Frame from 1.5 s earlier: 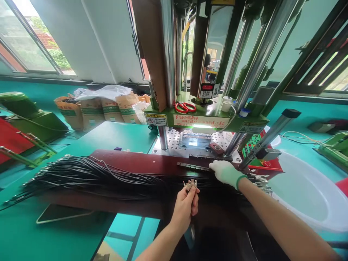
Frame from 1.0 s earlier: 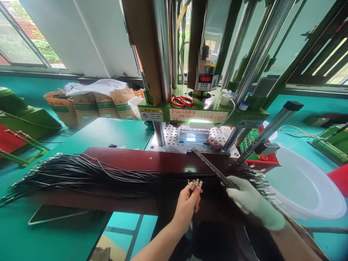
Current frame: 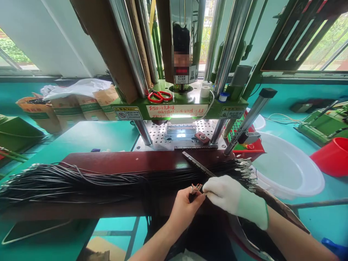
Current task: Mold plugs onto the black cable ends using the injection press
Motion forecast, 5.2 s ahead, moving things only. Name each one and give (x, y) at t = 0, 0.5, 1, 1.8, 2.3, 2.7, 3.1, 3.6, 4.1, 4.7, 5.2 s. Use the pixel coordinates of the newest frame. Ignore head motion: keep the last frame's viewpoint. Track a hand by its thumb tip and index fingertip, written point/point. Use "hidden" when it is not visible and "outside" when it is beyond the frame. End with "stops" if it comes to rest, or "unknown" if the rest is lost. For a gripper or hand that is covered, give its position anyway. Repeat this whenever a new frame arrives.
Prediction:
bunch of black cables with metal connectors: (194, 194) (202, 206) (203, 207) (188, 185) (189, 188) (186, 185) (185, 185) (188, 185) (196, 189) stops
left hand: (203, 194)/(200, 203) (210, 208)/(203, 218) (211, 209)/(203, 221) (197, 183)/(195, 189) (196, 186)/(196, 192) (194, 183)/(194, 189) (192, 183)/(193, 188) (194, 182)/(193, 188) (207, 188)/(202, 195) (199, 181)/(199, 187) (206, 184)/(198, 191)
right hand: (209, 192)/(206, 196) (217, 206)/(218, 210) (223, 208)/(218, 213) (206, 197)/(208, 203) (206, 174)/(205, 173) (214, 177)/(213, 177) (216, 184)/(225, 195) (212, 185)/(205, 172) (215, 183)/(208, 173) stops

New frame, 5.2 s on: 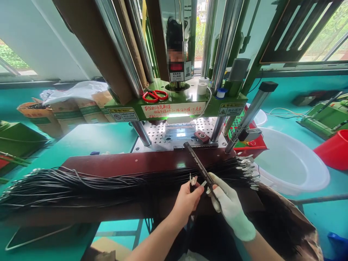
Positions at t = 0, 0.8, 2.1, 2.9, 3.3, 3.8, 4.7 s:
left hand: (206, 184)/(199, 191) (191, 174)/(189, 181) (202, 182)/(194, 187) (197, 175)/(194, 186) (195, 176)/(192, 186) (181, 165)/(184, 167) (187, 167)/(188, 179)

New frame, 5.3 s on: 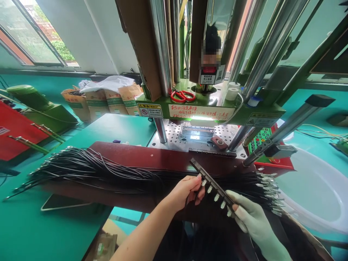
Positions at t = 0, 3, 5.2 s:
bunch of black cables with metal connectors: (207, 196) (200, 148) (199, 145)
left hand: (202, 174)/(193, 190) (190, 130)/(190, 130) (199, 133)/(198, 131)
right hand: (233, 204)/(225, 192) (206, 136)/(208, 133) unknown

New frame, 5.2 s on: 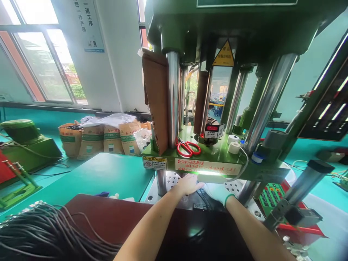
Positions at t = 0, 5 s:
bunch of black cables with metal connectors: (203, 198) (207, 220)
left hand: (203, 183)/(200, 178) outside

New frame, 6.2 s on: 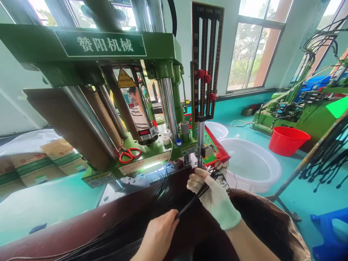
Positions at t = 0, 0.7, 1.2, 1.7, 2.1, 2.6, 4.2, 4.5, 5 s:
bunch of black cables with metal connectors: (203, 190) (206, 189) (203, 190) (199, 202) (193, 216) (183, 225) (190, 214) (189, 213) (189, 210)
left hand: (175, 218)/(179, 218) (172, 197)/(175, 201) (168, 193)/(172, 196) (197, 256)/(195, 253) (194, 230)/(202, 242) (189, 209)/(194, 220) (196, 211)/(199, 210) (197, 212)/(199, 214) unknown
right hand: (206, 177)/(198, 172) (208, 179)/(200, 177) (208, 182)/(197, 183) (191, 215)/(179, 222) (188, 191)/(178, 179) (176, 217)/(166, 206) (200, 198)/(193, 197) (198, 201)/(193, 195) (200, 197)/(196, 189)

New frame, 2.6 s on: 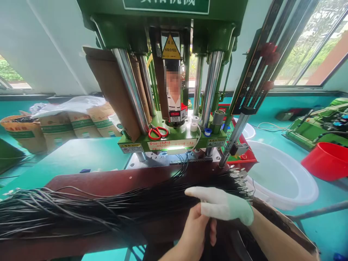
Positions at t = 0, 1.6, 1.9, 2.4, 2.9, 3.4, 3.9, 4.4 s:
bunch of black cables with metal connectors: (204, 217) (209, 207) (208, 207) (208, 203) (207, 200) stops
left hand: (213, 204)/(214, 216) (217, 207)/(218, 207) (218, 208)/(218, 211) unknown
right hand: (201, 208)/(188, 192) (222, 196)/(212, 192) (220, 199)/(213, 190) (223, 195)/(217, 185) stops

